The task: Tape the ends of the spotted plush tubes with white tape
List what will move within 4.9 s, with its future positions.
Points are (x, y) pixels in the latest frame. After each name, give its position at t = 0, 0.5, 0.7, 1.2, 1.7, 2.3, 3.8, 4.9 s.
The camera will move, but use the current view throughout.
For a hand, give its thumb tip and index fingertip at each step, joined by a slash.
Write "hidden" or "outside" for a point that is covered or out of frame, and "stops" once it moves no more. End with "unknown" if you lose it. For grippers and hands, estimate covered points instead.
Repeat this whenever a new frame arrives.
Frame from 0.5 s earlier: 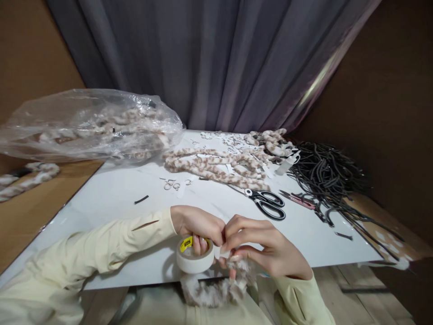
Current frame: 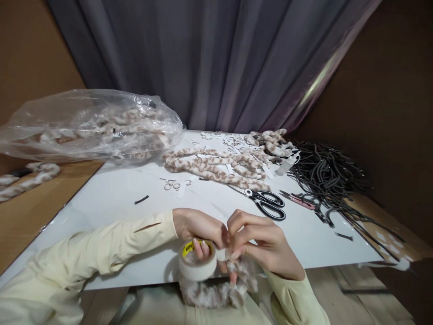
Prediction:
white tape roll with yellow core: (198, 259) (225, 245) (230, 238) (236, 236) (230, 227) (255, 247) (236, 233) (231, 227)
spotted plush tube bent into a ring: (218, 289) (222, 227) (226, 226) (224, 228) (225, 234) (220, 208) (219, 214) (213, 216)
left hand: (228, 257)/(226, 248) (243, 204)/(232, 219) (244, 200)/(234, 217) (246, 201)/(237, 217) (247, 201)/(236, 214) (230, 193)/(221, 203) (232, 202)/(224, 217) (238, 200)/(230, 204)
right hand: (230, 248)/(231, 259) (241, 231)/(243, 236) (235, 225)/(241, 229) (242, 215)/(248, 219) (256, 212)/(259, 218) (260, 207)/(259, 216) (244, 210)/(245, 217) (239, 199)/(239, 193)

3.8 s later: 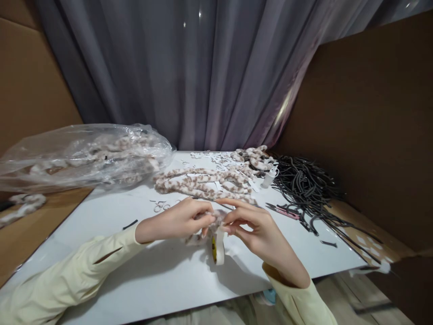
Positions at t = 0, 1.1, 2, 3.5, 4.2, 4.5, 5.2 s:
white tape roll with yellow core: (218, 247) (213, 242) (211, 246) (212, 240) (208, 230) (210, 241) (218, 265)
spotted plush tube bent into a ring: (203, 231) (196, 233) (193, 232) (205, 229) (199, 224) (200, 230) (221, 247)
left hand: (214, 218)/(208, 233) (218, 216)/(212, 220) (217, 215)/(210, 225) (211, 219)/(205, 227) (217, 205)/(206, 214) (220, 209)/(207, 216) (226, 225)/(216, 229)
right hand: (225, 224)/(226, 231) (220, 214)/(219, 209) (221, 214)/(229, 205) (220, 215)/(212, 220) (217, 206)/(214, 211) (218, 200)/(216, 204) (232, 266)/(219, 252)

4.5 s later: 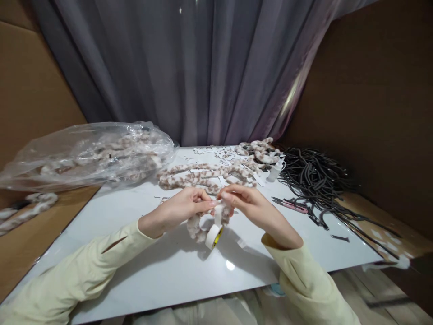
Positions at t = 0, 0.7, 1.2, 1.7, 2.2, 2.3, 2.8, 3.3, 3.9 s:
white tape roll with yellow core: (214, 237) (222, 260) (227, 218) (236, 202) (239, 199) (239, 203) (243, 208) (244, 220) (235, 240)
spotted plush tube bent into a ring: (203, 226) (224, 242) (229, 237) (236, 234) (231, 227) (230, 227) (229, 224) (218, 228) (222, 219)
left hand: (223, 204)/(210, 211) (229, 220)/(219, 224) (229, 232)/(225, 240) (226, 237)/(231, 242) (221, 230)/(231, 233) (222, 228)/(230, 230) (217, 226)/(218, 236) (221, 214)/(217, 221) (219, 215)/(214, 221)
right hand: (221, 195)/(219, 199) (237, 261)/(223, 247) (231, 226)/(222, 221) (229, 217)/(234, 210) (239, 211)/(244, 218) (245, 215)/(247, 227) (256, 218)/(258, 235) (253, 235)/(253, 253) (234, 255)/(245, 275)

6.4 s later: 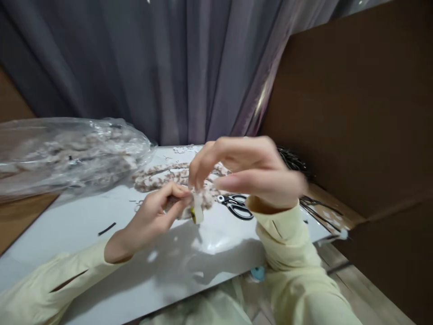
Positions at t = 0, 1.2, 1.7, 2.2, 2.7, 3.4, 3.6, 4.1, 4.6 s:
white tape roll with yellow core: (196, 213) (195, 224) (196, 225) (199, 220) (189, 215) (193, 223) (196, 226) (198, 207) (199, 189)
spotted plush tube bent into a ring: (200, 200) (198, 204) (197, 205) (195, 205) (191, 206) (199, 208) (204, 216) (197, 214) (199, 214)
left hand: (188, 198)/(186, 202) (187, 207)/(200, 199) (187, 207)/(200, 202) (191, 200)/(193, 200) (195, 202)/(192, 200) (193, 198)/(192, 204) (195, 198)/(193, 205) (195, 202)/(193, 209) (197, 207)/(196, 212)
right hand: (200, 178)/(192, 178) (203, 202)/(199, 203) (203, 204)/(198, 204) (198, 200)/(194, 195) (200, 200)/(197, 203) (197, 203)/(194, 204) (203, 213)/(193, 211) (197, 197)/(186, 193) (207, 190)/(193, 180)

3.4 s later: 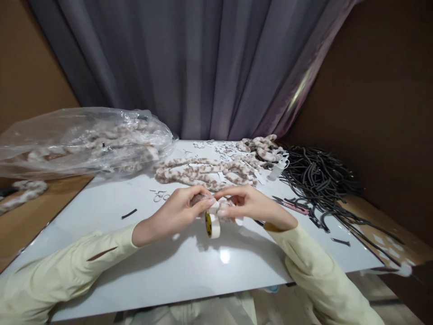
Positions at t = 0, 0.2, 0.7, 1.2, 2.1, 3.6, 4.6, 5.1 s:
white tape roll with yellow core: (212, 226) (215, 230) (218, 209) (222, 190) (221, 200) (217, 222) (210, 221) (206, 222)
spotted plush tube bent into a ring: (220, 210) (225, 220) (217, 217) (219, 217) (219, 224) (213, 206) (216, 210) (204, 231)
left hand: (214, 199)/(212, 205) (217, 200)/(213, 206) (217, 204)/(214, 211) (218, 209)/(216, 215) (218, 216)/(210, 218) (209, 210)/(214, 216) (215, 205)/(208, 207) (210, 210)/(206, 210)
right hand: (218, 205)/(214, 204) (224, 217)/(212, 212) (218, 198)/(206, 192) (230, 192)/(216, 179) (226, 203)/(214, 190) (218, 206)/(214, 206) (221, 213)/(211, 207) (211, 212)/(215, 216)

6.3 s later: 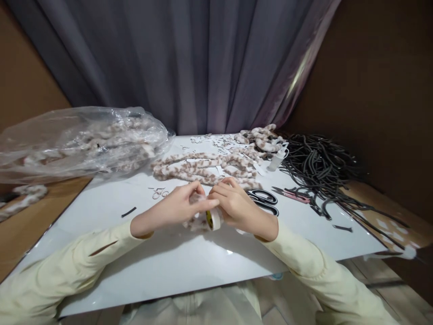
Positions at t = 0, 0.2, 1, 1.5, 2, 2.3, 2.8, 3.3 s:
white tape roll with yellow core: (213, 218) (207, 213) (211, 219) (210, 211) (217, 209) (216, 202) (221, 203) (228, 213)
spotted plush tube bent into a ring: (200, 221) (202, 225) (204, 229) (205, 223) (217, 220) (216, 214) (216, 217) (218, 224)
large black-and-white-handled scissors: (258, 199) (258, 199) (258, 199) (258, 199) (252, 199) (280, 199) (225, 187) (220, 193)
left hand: (214, 201)/(202, 201) (212, 197)/(200, 205) (213, 197)/(198, 210) (211, 188)/(198, 207) (210, 193)/(212, 204) (207, 189)/(212, 200) (210, 195)/(218, 208) (216, 203)/(213, 217)
right hand: (215, 201)/(210, 206) (213, 201)/(205, 198) (214, 200)/(208, 185) (271, 201)/(269, 200) (275, 208)/(270, 201) (304, 220)/(301, 206) (230, 210)/(239, 203) (237, 213)/(242, 211)

